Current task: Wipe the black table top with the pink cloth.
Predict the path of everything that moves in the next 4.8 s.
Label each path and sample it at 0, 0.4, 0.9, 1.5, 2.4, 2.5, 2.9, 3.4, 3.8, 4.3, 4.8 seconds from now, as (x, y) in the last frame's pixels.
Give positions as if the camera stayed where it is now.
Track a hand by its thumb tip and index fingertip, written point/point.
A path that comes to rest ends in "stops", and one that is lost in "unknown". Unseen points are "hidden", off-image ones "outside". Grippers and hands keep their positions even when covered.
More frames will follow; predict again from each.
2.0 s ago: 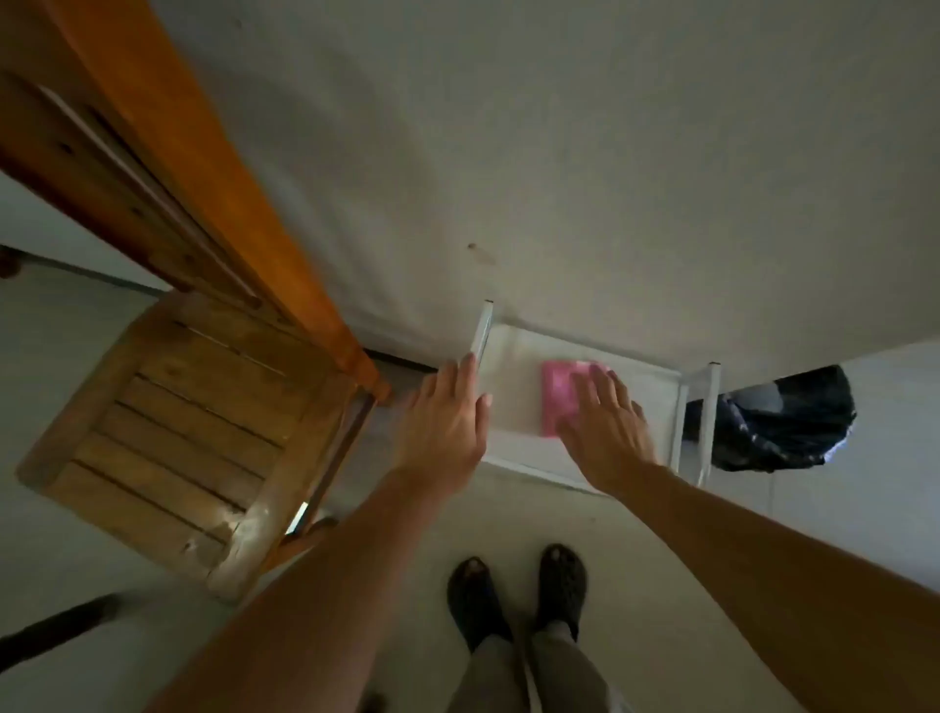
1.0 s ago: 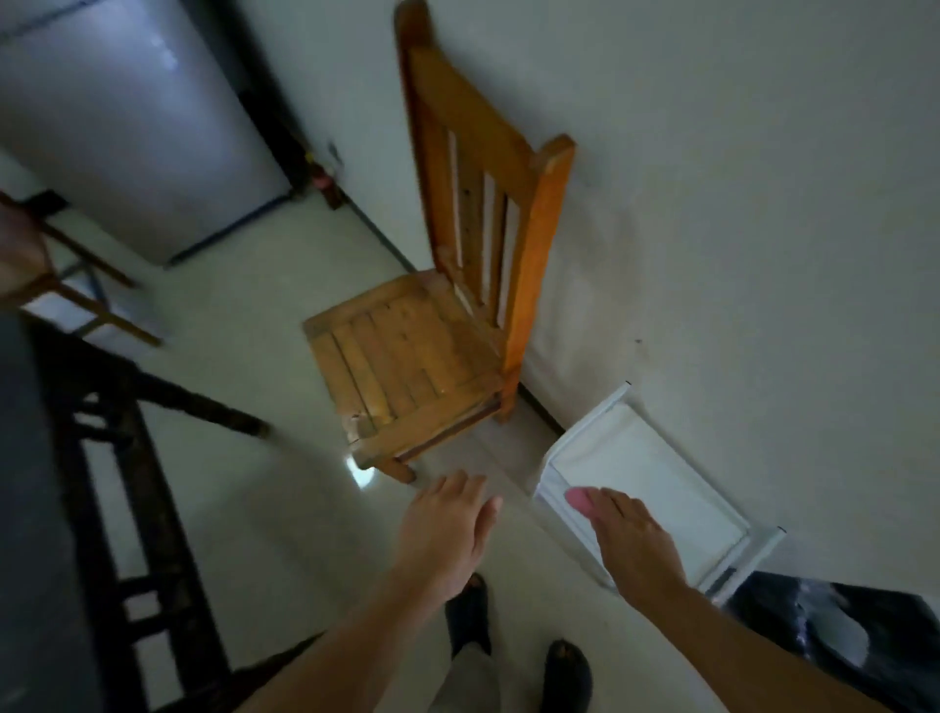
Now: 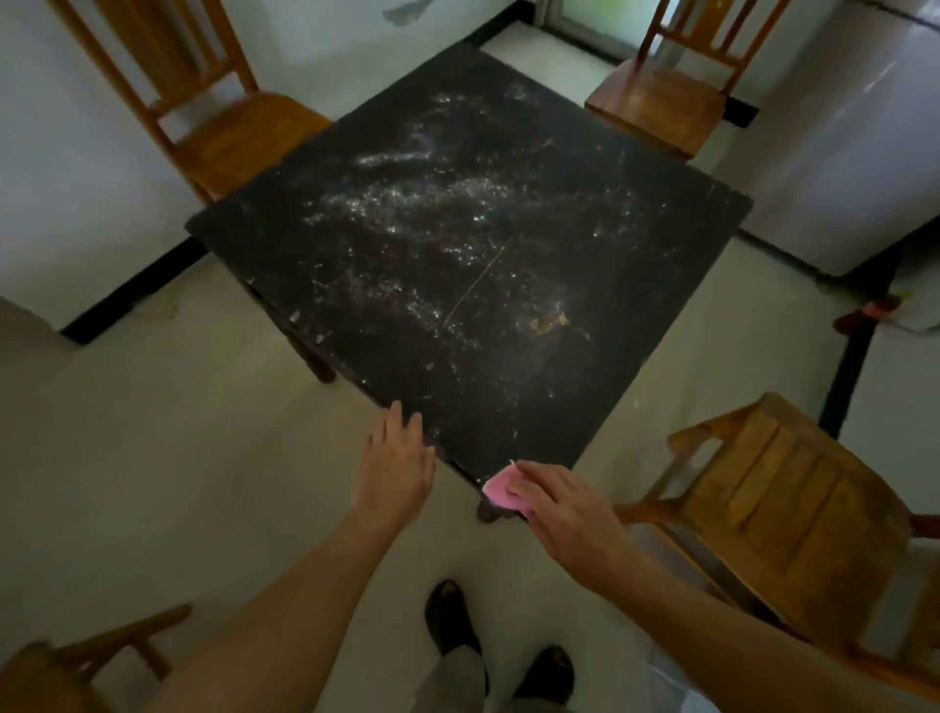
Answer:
pink cloth: (505, 488) (505, 322) (463, 366) (390, 330) (545, 372) (509, 298) (482, 364) (431, 328) (345, 255) (322, 259) (305, 250)
left hand: (431, 442)/(415, 407) (433, 428)/(410, 398) (435, 427)/(407, 402) (422, 517)/(393, 500) (415, 365)/(382, 356) (411, 370)/(381, 362) (406, 374)/(380, 365) (405, 374)/(383, 368) (405, 376)/(385, 368) (405, 380)/(384, 372) (377, 371)/(356, 364)
right hand: (524, 525)/(511, 481) (526, 330)/(500, 316) (486, 370)/(457, 371) (403, 325)/(375, 340) (573, 378)/(541, 373) (532, 301)/(502, 303) (514, 360)/(479, 369) (459, 325)/(428, 340) (368, 245)/(340, 263) (346, 245)/(317, 266) (329, 242)/(299, 256)

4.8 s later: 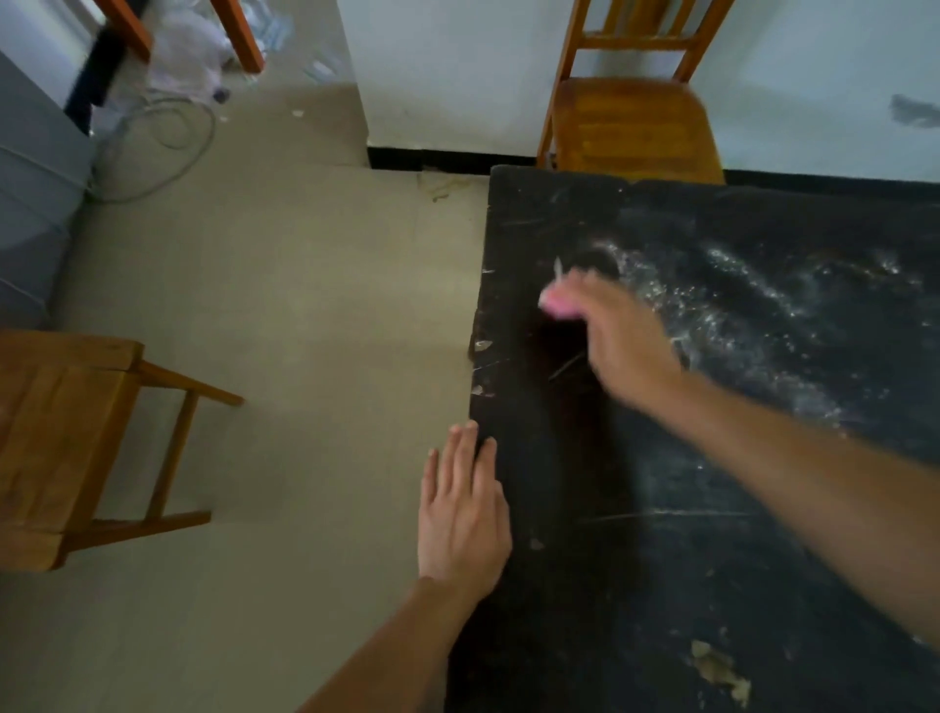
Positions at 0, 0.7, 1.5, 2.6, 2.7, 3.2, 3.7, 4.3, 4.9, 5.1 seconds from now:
pink cloth: (561, 298) (566, 251) (560, 174) (749, 603) (839, 515) (739, 424) (716, 318) (706, 212) (650, 203) (685, 166)
left hand: (490, 483)/(483, 446) (520, 377)/(495, 347) (517, 377)/(496, 346) (570, 510)/(547, 458) (571, 511)/(549, 460) (571, 507)/(549, 460) (585, 493)/(549, 455) (576, 323)/(540, 296) stops
right hand: (591, 314)/(549, 297) (591, 268)/(553, 257) (579, 192)/(543, 173) (761, 641)/(723, 611) (871, 553)/(830, 499) (763, 447)/(727, 419) (740, 334)/(698, 310) (728, 227)/(695, 210) (666, 213)/(634, 204) (678, 171)/(669, 168)

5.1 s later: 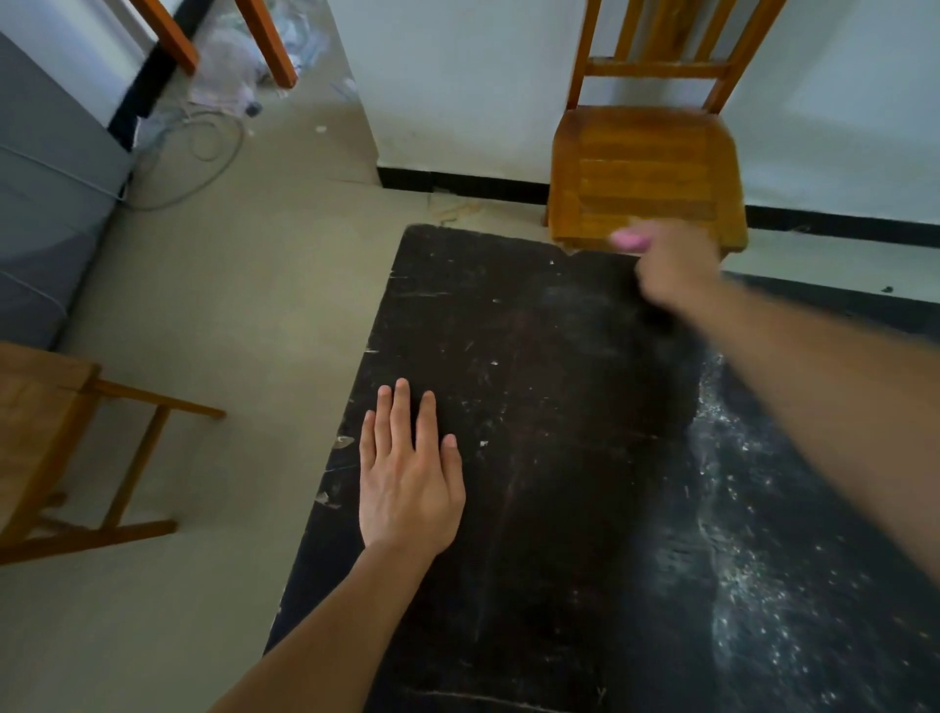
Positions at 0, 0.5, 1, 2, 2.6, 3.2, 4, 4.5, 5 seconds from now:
pink cloth: (633, 238) (504, 587) (647, 219) outside outside outside outside (788, 485) (761, 306)
left hand: (450, 430)/(421, 390) (433, 428)/(421, 387) (433, 429)/(421, 389) (536, 500)/(533, 438) (541, 499)/(539, 439) (539, 499)/(538, 439) (536, 504)/(539, 441) (556, 354)/(587, 313) (563, 308)/(584, 279)
right hand: (622, 244)/(615, 239) (534, 612)/(487, 588) (632, 225)/(648, 234) outside outside outside outside (789, 493)/(820, 462) (742, 321)/(769, 290)

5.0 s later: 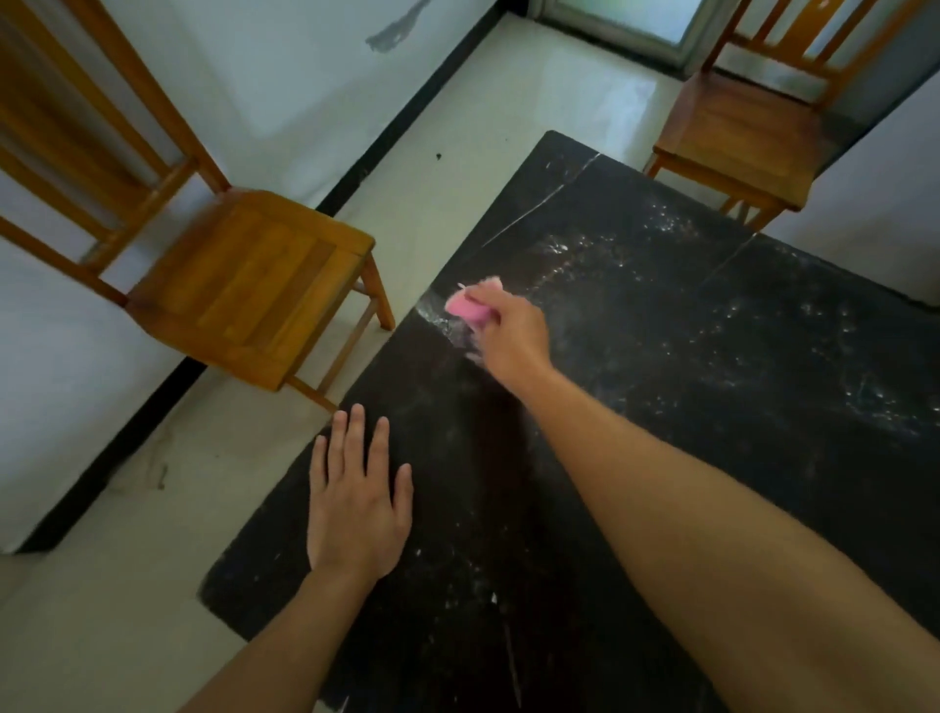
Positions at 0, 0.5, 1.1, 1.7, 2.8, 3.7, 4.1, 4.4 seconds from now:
pink cloth: (472, 303) (437, 271) (429, 276) (489, 272) (593, 345) (819, 341) outside (745, 320)
left hand: (402, 463)/(374, 423) (399, 463)/(375, 424) (400, 462)/(376, 422) (398, 461)/(376, 423) (404, 462)/(378, 422) (768, 483)/(723, 452) (780, 482)/(719, 454) (775, 486)/(717, 455)
right hand: (478, 322)/(462, 290) (446, 265)/(425, 256) (429, 291)/(434, 253) (498, 299)/(483, 262) (608, 362)/(590, 330) (820, 380)/(818, 323) outside (781, 334)/(743, 302)

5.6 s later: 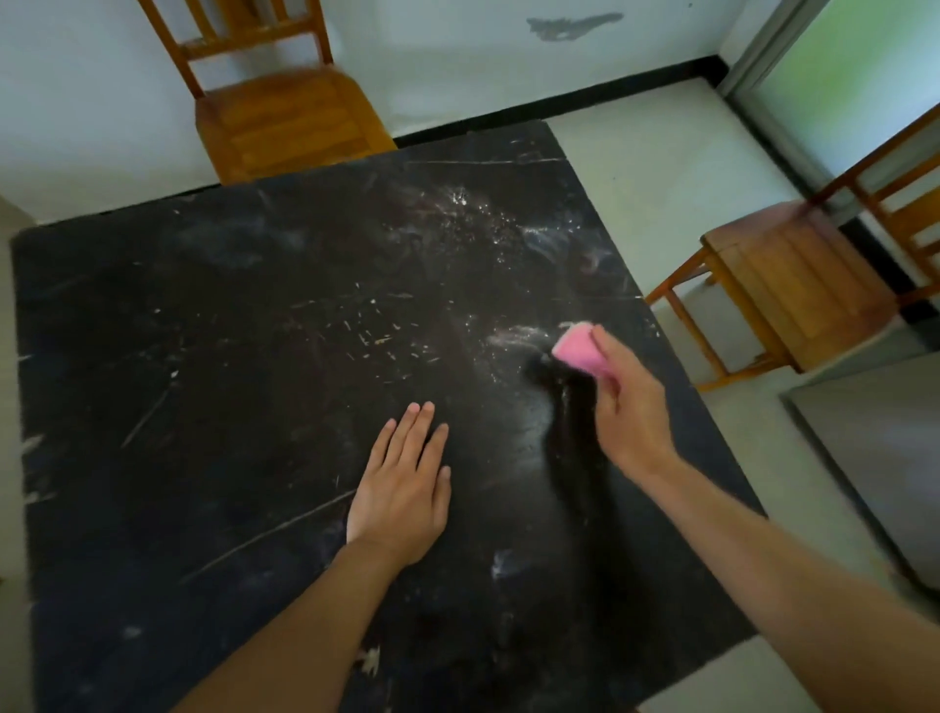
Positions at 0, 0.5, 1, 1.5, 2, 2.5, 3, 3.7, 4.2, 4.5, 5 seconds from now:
pink cloth: (582, 348) (487, 488) (566, 402) (502, 407) (456, 327) (397, 246) (388, 202) (446, 157) (515, 117) (438, 232) (636, 298)
left hand: (444, 465)/(433, 428) (355, 500)/(343, 461) (358, 502)/(346, 465) (345, 306)/(318, 276) (343, 307)/(319, 279) (343, 308)/(322, 287) (340, 312)/(321, 291) (341, 309)/(321, 289) (343, 307)/(323, 288) (341, 307)/(320, 285) (356, 311)/(333, 281)
right hand: (597, 375)/(595, 329) (483, 510)/(479, 528) (561, 447)/(567, 390) (536, 434)/(492, 395) (484, 333)/(444, 312) (426, 256)/(388, 247) (420, 224)/(387, 186) (469, 181)/(442, 154) (534, 131)/(524, 120) (474, 248)/(443, 216) (643, 316)/(634, 285)

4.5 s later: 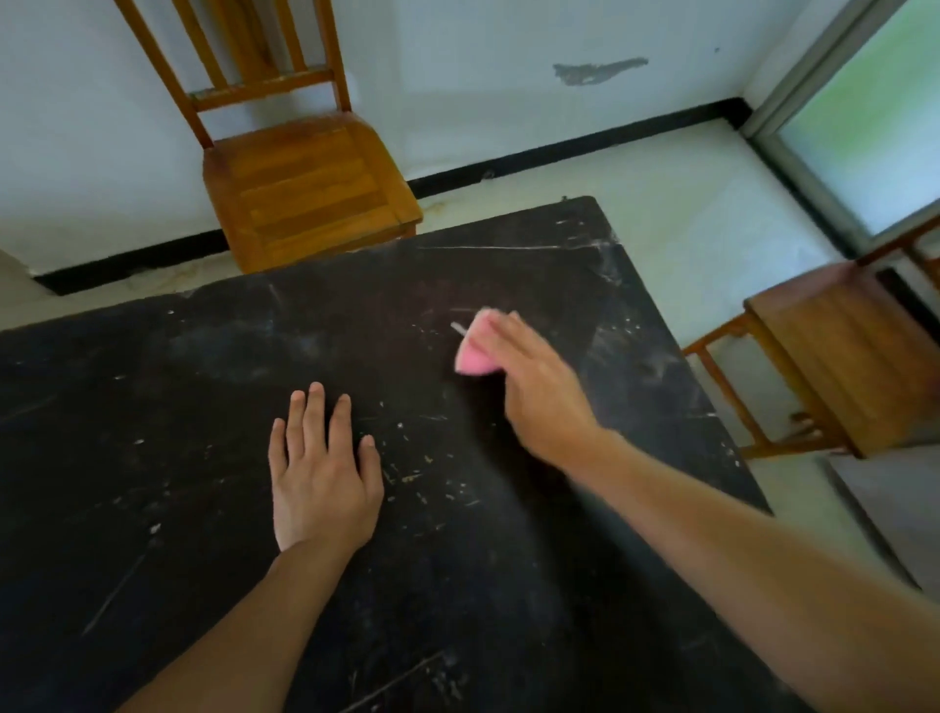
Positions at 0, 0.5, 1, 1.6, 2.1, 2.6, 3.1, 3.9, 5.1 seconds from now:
pink cloth: (480, 344) (723, 436) (667, 325) (591, 327) (559, 260) (565, 214) (479, 304) (305, 293) (533, 531)
left hand: (363, 436)/(337, 403) (381, 445)/(354, 404) (457, 420)/(417, 387) (455, 422)/(418, 392) (460, 421)/(417, 396) (455, 419)/(417, 395) (326, 458)/(276, 436) (326, 457)/(282, 442) (332, 493)/(305, 449)
right hand: (522, 365)/(486, 325) (733, 460)/(719, 419) (681, 334)/(663, 313) (602, 340)/(579, 341) (579, 272)/(548, 265) (592, 222)/(564, 201) (505, 311)/(467, 322) (316, 298)/(288, 321) (555, 568)/(538, 512)

